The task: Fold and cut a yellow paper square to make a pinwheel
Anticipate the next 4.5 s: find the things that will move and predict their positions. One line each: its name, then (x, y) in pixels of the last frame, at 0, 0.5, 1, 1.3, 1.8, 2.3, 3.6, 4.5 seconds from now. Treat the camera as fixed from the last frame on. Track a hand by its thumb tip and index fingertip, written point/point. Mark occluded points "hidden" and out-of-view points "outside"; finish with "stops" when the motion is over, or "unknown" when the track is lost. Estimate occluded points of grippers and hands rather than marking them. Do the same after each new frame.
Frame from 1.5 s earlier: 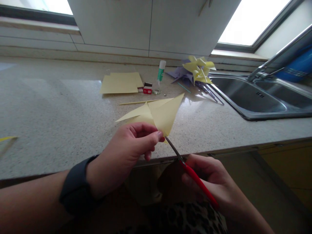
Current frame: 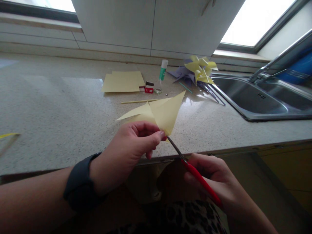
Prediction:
creased yellow paper square: (155, 112) (155, 112) (152, 109) (152, 109) (151, 109) (151, 109) (147, 108) (150, 110)
red-handled scissors: (187, 164) (186, 164) (176, 164) (170, 165) (168, 162) (167, 161) (167, 161) (186, 161)
left hand: (168, 134)/(166, 138) (167, 134)/(166, 137) (165, 128)/(164, 134) (165, 127)/(162, 132) (164, 127)/(161, 132) (166, 127)/(162, 131) (165, 129)/(160, 134) (166, 129)/(161, 134)
right hand: (183, 175)/(192, 183) (182, 176)/(194, 184) (170, 175)/(179, 184) (162, 177)/(171, 186) (159, 174)/(166, 184) (159, 173)/(167, 182) (159, 172)/(167, 183) (186, 173)/(188, 179)

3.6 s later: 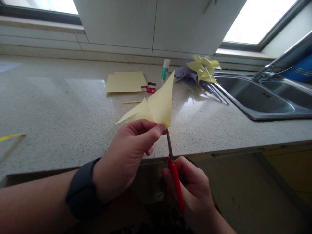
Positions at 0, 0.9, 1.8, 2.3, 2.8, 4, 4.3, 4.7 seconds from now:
creased yellow paper square: (151, 108) (154, 110) (155, 110) (155, 111) (158, 113) (164, 116) stops
red-handled scissors: (171, 161) (191, 162) (190, 162) (190, 162) (194, 165) (198, 168) (206, 165) (207, 158)
left hand: (169, 129)/(164, 134) (170, 129)/(165, 135) (170, 133)/(165, 137) (170, 133)/(165, 137) (172, 136)/(168, 141) (172, 138)/(170, 141) (169, 132)/(168, 138) (173, 139)/(169, 139)
right hand: (163, 173)/(171, 184) (190, 174)/(192, 180) (188, 174)/(192, 179) (189, 173)/(192, 178) (195, 178)/(195, 182) (200, 181)/(198, 185) (210, 180)/(205, 181) (206, 171)/(203, 174)

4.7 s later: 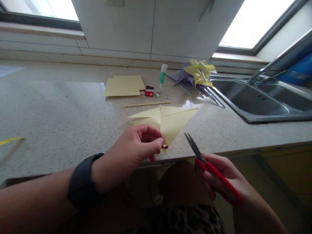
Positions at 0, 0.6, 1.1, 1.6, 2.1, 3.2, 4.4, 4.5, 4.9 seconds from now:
creased yellow paper square: (162, 120) (166, 121) (178, 134) (172, 134) (168, 134) (168, 136) (164, 147) (164, 145) (158, 137)
red-handled scissors: (202, 161) (223, 141) (230, 144) (217, 159) (214, 158) (216, 165) (231, 188) (231, 188) (233, 179)
left hand: (169, 142)/(165, 142) (169, 151)/(168, 141) (163, 163)/(170, 155) (142, 147)/(153, 145) (135, 133)/(143, 130) (180, 161)/(177, 179) (182, 168)/(181, 171) (187, 172)/(183, 164) (183, 159)/(181, 144)
right hand: (200, 173)/(199, 177) (215, 144)/(212, 155) (216, 145)/(214, 153) (200, 163)/(200, 162) (198, 162)/(198, 161) (194, 171)/(196, 167) (188, 184)/(202, 178) (188, 184)/(202, 178) (185, 175)/(202, 164)

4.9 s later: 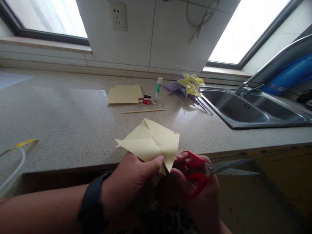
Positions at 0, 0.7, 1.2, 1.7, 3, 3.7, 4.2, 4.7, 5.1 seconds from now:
creased yellow paper square: (152, 139) (153, 132) (153, 138) (152, 137) (152, 135) stops
red-handled scissors: (206, 170) (195, 153) (196, 151) (193, 150) (190, 151) (190, 148) (193, 149) (191, 148) (190, 148)
left hand: (170, 155)/(170, 144) (167, 155)/(167, 144) (174, 162)/(178, 145) (172, 157)/(174, 137) (167, 149)/(168, 139) (168, 152)/(168, 142) (168, 151)/(169, 133) (168, 151)/(169, 134) (166, 151)/(168, 141)
right hand: (172, 169)/(185, 160) (167, 160)/(177, 157) (169, 160)/(176, 155) (170, 157)/(176, 156) (167, 161)/(174, 154) (166, 160)/(172, 152) (168, 158)/(171, 153) (168, 156)/(172, 155) (168, 157)/(173, 157)

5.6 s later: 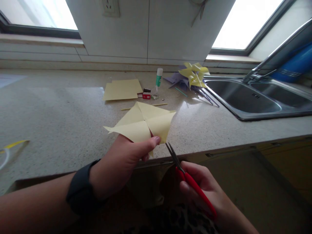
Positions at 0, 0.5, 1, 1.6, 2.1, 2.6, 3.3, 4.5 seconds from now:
creased yellow paper square: (145, 121) (145, 123) (144, 123) (144, 124) (144, 123) (142, 122) (138, 121) (138, 120)
red-handled scissors: (180, 170) (177, 169) (176, 169) (176, 170) (177, 170) (167, 171) (162, 172) (161, 170)
left hand: (163, 137)/(160, 130) (162, 135)/(158, 134) (161, 137)/(159, 134) (162, 136)/(161, 132) (162, 137)/(160, 134) (161, 135)/(158, 131) stops
right hand: (177, 188)/(176, 186) (174, 183)/(173, 185) (172, 183)/(174, 186) (173, 184)/(176, 189) (174, 182)/(178, 188) (159, 184)/(166, 190) (150, 181)/(158, 191) (149, 180)/(155, 188)

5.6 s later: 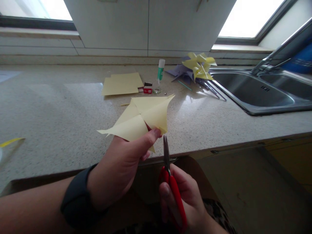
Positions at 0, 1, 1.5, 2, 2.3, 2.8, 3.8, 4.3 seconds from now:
creased yellow paper square: (140, 116) (147, 119) (148, 118) (155, 121) (156, 128) (151, 134) (149, 132) (144, 130)
red-handled scissors: (168, 171) (207, 117) (206, 120) (211, 115) (212, 115) (195, 106) stops
left hand: (163, 127)/(159, 128) (166, 134)/(160, 142) (174, 143)/(175, 120) (174, 149)/(174, 135) (164, 154)/(157, 153) (130, 175)/(119, 166) (130, 168)/(140, 151) (127, 162)/(142, 152)
right hand: (157, 185)/(164, 193) (175, 131)/(181, 134) (175, 130)/(181, 133) (200, 124)/(198, 129) (215, 123)/(214, 124) (201, 111)/(202, 108) (202, 109)/(203, 109) (203, 107)/(203, 105)

